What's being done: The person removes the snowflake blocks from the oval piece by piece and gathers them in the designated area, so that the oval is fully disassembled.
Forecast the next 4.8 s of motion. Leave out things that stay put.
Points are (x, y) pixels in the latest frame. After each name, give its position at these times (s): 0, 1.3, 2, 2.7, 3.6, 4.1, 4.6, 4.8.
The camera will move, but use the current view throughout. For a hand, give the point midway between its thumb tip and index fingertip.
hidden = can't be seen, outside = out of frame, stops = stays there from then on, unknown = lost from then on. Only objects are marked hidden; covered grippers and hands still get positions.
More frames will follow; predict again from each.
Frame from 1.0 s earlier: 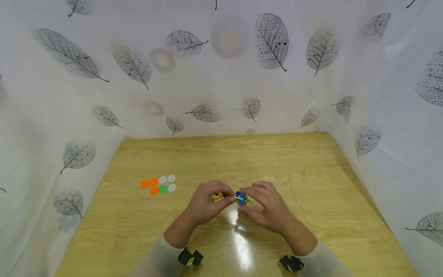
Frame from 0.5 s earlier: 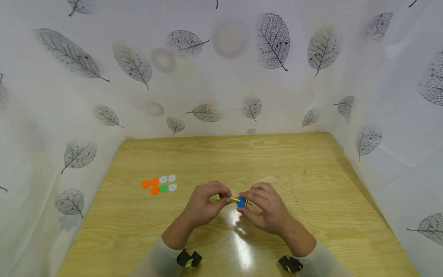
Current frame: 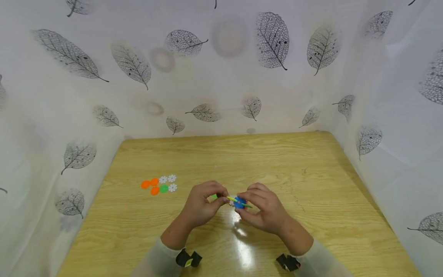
yellow snowflake block: (232, 199) (181, 180) (158, 183) (146, 190) stops
blue snowflake block: (239, 202) (248, 204) stops
left hand: (228, 200) (176, 179) (154, 182) (141, 191) (138, 194) (139, 193) (152, 188) (164, 186)
right hand: (237, 203) (246, 205) stops

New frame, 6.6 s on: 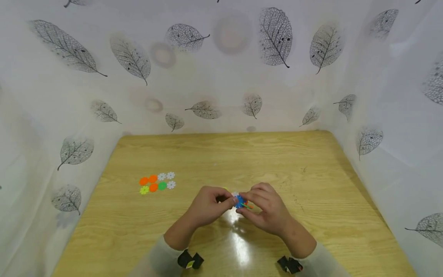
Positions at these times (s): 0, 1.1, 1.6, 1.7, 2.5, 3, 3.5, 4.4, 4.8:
blue snowflake block: (239, 202) (226, 192) (205, 182) (201, 181) (183, 187) (176, 190) (171, 191) stops
left hand: (236, 203) (223, 193) (201, 184) (198, 184) (179, 188) (170, 191) (166, 192) stops
right hand: (238, 204) (244, 205) (250, 206) stops

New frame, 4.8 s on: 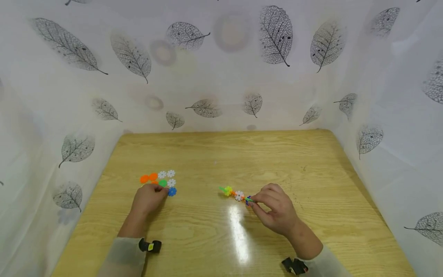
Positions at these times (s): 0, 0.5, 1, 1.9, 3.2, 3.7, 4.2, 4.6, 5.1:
multicolored snowflake block chain: (239, 195) (238, 196) (237, 197) (237, 200) (235, 205) stops
green snowflake block: (249, 200) (248, 200) (246, 199) (237, 201) (231, 199) (214, 186) (197, 184) (186, 184) (173, 183)
left hand: (165, 191) (179, 188) (209, 193) (234, 202) (227, 200) (209, 186) (192, 185) (181, 184) (169, 185)
right hand: (250, 204) (248, 204) (248, 202) (239, 205) (231, 203) (234, 202) (237, 204) stops

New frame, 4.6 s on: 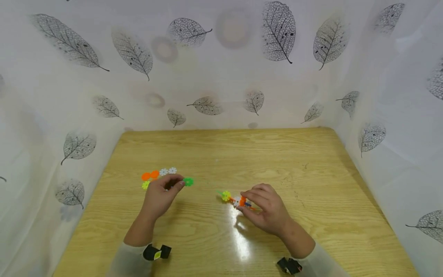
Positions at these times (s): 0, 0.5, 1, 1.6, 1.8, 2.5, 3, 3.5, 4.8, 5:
green snowflake block: (188, 182) (175, 181) (166, 185) (163, 190) stops
left hand: (183, 182) (170, 182) (161, 186) (159, 190) (159, 190) (159, 191) (160, 190) (184, 187) (236, 206) (234, 204)

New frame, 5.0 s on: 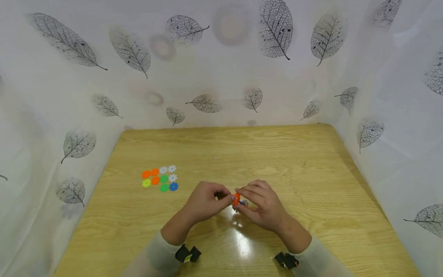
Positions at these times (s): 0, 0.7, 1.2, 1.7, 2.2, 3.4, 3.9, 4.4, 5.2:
orange snowflake block: (237, 199) (231, 195) (229, 194) (221, 187) (198, 177) (164, 185) (155, 188) (152, 189) (156, 189)
left hand: (232, 201) (227, 197) (225, 199) (215, 189) (193, 181) (160, 187) (151, 189) (146, 190) (148, 191)
right hand: (234, 200) (236, 201) (235, 201) (239, 201) (245, 199) stops

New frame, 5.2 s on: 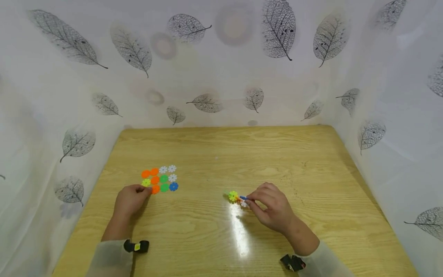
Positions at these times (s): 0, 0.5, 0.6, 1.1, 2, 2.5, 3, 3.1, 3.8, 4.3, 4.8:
blue snowflake block: (243, 198) (244, 197) (244, 198) (242, 198) (237, 197) (237, 196) (235, 196) (234, 197) (229, 196) (201, 180) (184, 179)
left hand: (148, 191) (157, 185) (162, 184) (192, 187) (234, 198) (233, 197) (231, 197) (230, 197) (226, 196) (198, 182) (180, 180)
right hand: (246, 202) (247, 201) (247, 201) (246, 201) (241, 201) (237, 200) (235, 201) (235, 202) (233, 201) (240, 202) (242, 202)

